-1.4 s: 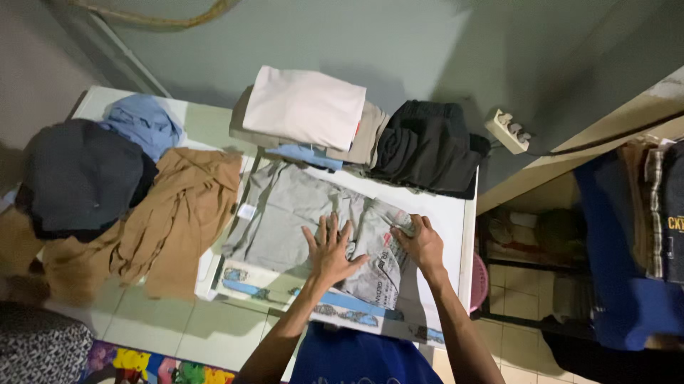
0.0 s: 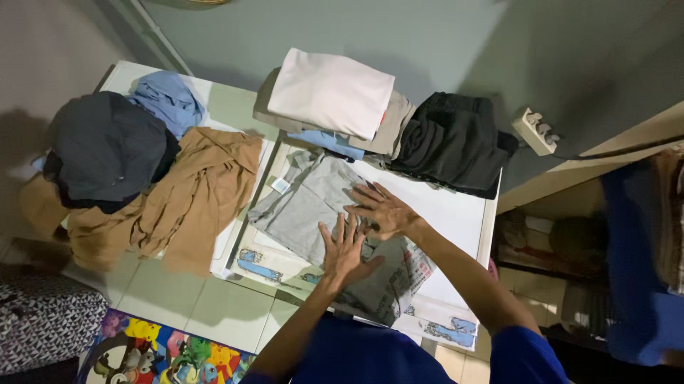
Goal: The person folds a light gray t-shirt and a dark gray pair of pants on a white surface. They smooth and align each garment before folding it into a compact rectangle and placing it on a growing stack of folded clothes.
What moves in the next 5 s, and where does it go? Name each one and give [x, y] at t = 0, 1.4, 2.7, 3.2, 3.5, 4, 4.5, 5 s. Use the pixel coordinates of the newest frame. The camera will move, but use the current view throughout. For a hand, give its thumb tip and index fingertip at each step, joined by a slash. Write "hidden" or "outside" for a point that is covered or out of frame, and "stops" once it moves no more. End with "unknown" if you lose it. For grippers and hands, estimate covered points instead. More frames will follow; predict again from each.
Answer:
light gray printed t-shirt: [340, 235] [395, 254] [394, 238] [398, 243] [399, 224] [395, 224] [402, 225] [397, 229]
left hand: [382, 260]/[363, 225] [384, 286]/[401, 253] [338, 289]/[356, 270] [346, 281]/[346, 266] [352, 241]/[349, 229] [350, 230]/[347, 219] [393, 254]/[398, 235] [372, 241]/[371, 218]
right hand: [366, 231]/[347, 208] [405, 258]/[420, 235] [418, 314]/[419, 278] [446, 314]/[446, 292] [448, 267]/[455, 261] [438, 247]/[447, 252] [412, 258]/[426, 236] [423, 260]/[436, 242]

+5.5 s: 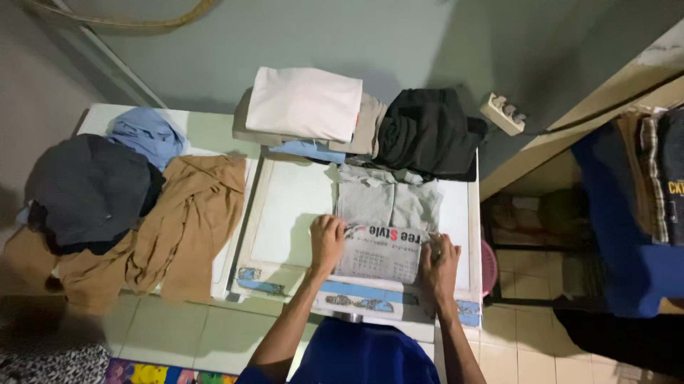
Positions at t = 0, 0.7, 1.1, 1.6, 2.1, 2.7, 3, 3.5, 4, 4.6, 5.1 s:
light gray printed t-shirt: [385, 226] [385, 223] [382, 224] [376, 223] [369, 223] [356, 237] [353, 240] [356, 243] [358, 244] [353, 242] [353, 240]
left hand: [343, 221]/[341, 221] [346, 225]/[342, 225] [340, 219]/[339, 219] [334, 223]/[331, 224] [363, 250]/[360, 224] [348, 269]/[345, 240] [343, 277]/[343, 248] [348, 245]/[351, 236] [344, 255]/[344, 242] [343, 252]/[340, 243] [345, 251]/[347, 230]
right hand: [427, 243]/[433, 234] [431, 244]/[435, 245] [428, 244]/[431, 248] [416, 242]/[421, 239] [407, 257]/[395, 229] [368, 272]/[376, 246] [364, 281]/[372, 255] [372, 240]/[376, 227] [359, 205]/[364, 191] [365, 224]/[364, 208] [368, 254]/[378, 235]

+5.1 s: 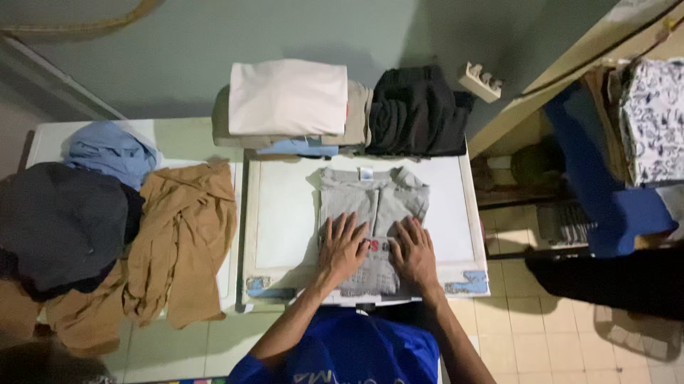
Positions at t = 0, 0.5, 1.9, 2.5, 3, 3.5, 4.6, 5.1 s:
light gray printed t-shirt: [374, 229] [374, 232] [375, 216] [377, 205] [374, 197] [368, 204] stops
left hand: [368, 243]/[366, 221] [373, 264]/[374, 255] [336, 260]/[330, 243] [336, 206]/[322, 197] [331, 179]/[325, 183] [325, 185]/[320, 186] [357, 181]/[348, 170] [358, 185]/[347, 171]
right hand: [392, 242]/[399, 221] [394, 258]/[397, 242] [429, 239]/[430, 233] [421, 206]/[425, 194] [410, 173]/[422, 177] [406, 182]/[418, 186] [410, 169]/[407, 164] [412, 164]/[402, 166]

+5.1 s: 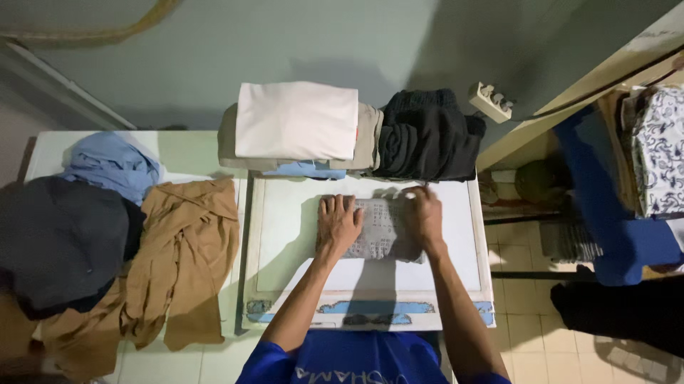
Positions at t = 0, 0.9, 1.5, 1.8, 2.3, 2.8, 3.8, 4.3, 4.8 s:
left hand: [362, 211]/[351, 196] [365, 223]/[366, 201] [333, 216]/[322, 195] [368, 229]/[366, 205] [339, 220]/[337, 200] [340, 230]/[332, 209] [367, 243]/[362, 219] [341, 233]/[338, 215] [342, 232]/[340, 212]
right hand: [418, 192]/[407, 193] [371, 218]/[377, 199] [408, 236]/[415, 213] [379, 222]/[384, 201] [411, 230]/[422, 209] [409, 237]/[432, 219] [387, 242]/[394, 220] [405, 233]/[414, 214] [407, 236]/[417, 216]

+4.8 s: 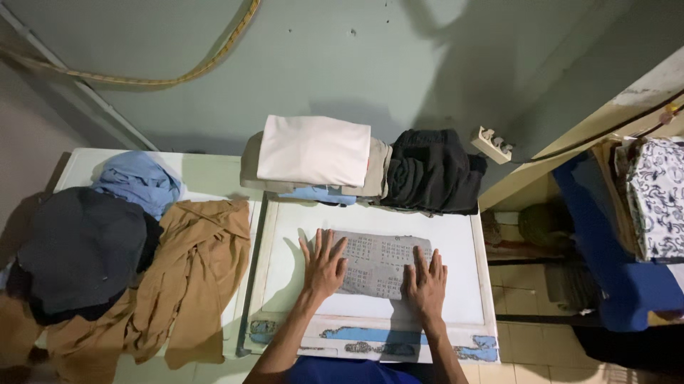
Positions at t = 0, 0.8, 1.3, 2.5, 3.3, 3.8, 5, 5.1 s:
light gray printed t-shirt: [375, 266] [380, 262] [369, 269] [382, 291] [381, 290] [385, 287] [367, 284] [379, 289]
left hand: [345, 260]/[344, 240] [375, 257]/[373, 234] [348, 254]/[344, 232] [376, 285]/[371, 290] [387, 234]/[387, 231] [391, 239]/[387, 233] [343, 312]/[335, 307] [362, 330]/[355, 328]
right hand: [409, 267]/[418, 247] [385, 253]/[394, 233] [400, 262]/[407, 243] [386, 247]/[392, 234] [395, 236]/[396, 235] [395, 231]/[396, 226] [392, 270]/[403, 251] [386, 269]/[400, 251]

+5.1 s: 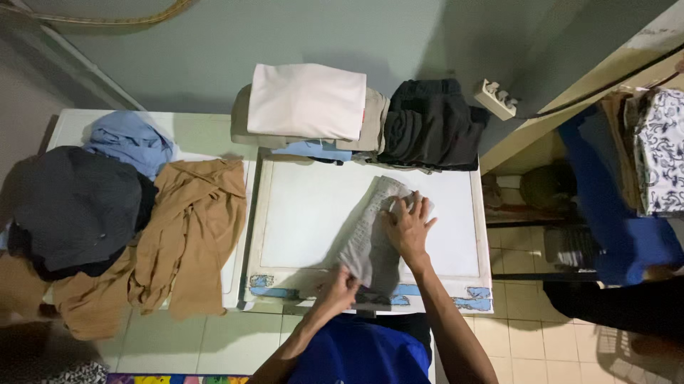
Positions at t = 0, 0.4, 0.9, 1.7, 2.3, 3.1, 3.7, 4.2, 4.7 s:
light gray printed t-shirt: [377, 237] [381, 237] [388, 244] [389, 239] [388, 241] [391, 227] [390, 228] [386, 232] [381, 232]
left hand: [361, 276]/[355, 275] [367, 251]/[358, 256] [387, 196]/[386, 185] [388, 193]/[384, 185] [382, 192]/[377, 185] [351, 212]/[344, 191] [392, 203]/[388, 196] [392, 212]/[383, 201] [393, 216]/[385, 204]
right hand: [383, 217]/[397, 199] [378, 221]/[392, 196] [383, 226]/[393, 198] [398, 194]/[404, 182] [397, 196]/[405, 179] [378, 196]/[378, 186] [409, 208]/[414, 200] [406, 207]/[417, 206] [408, 209]/[420, 206]

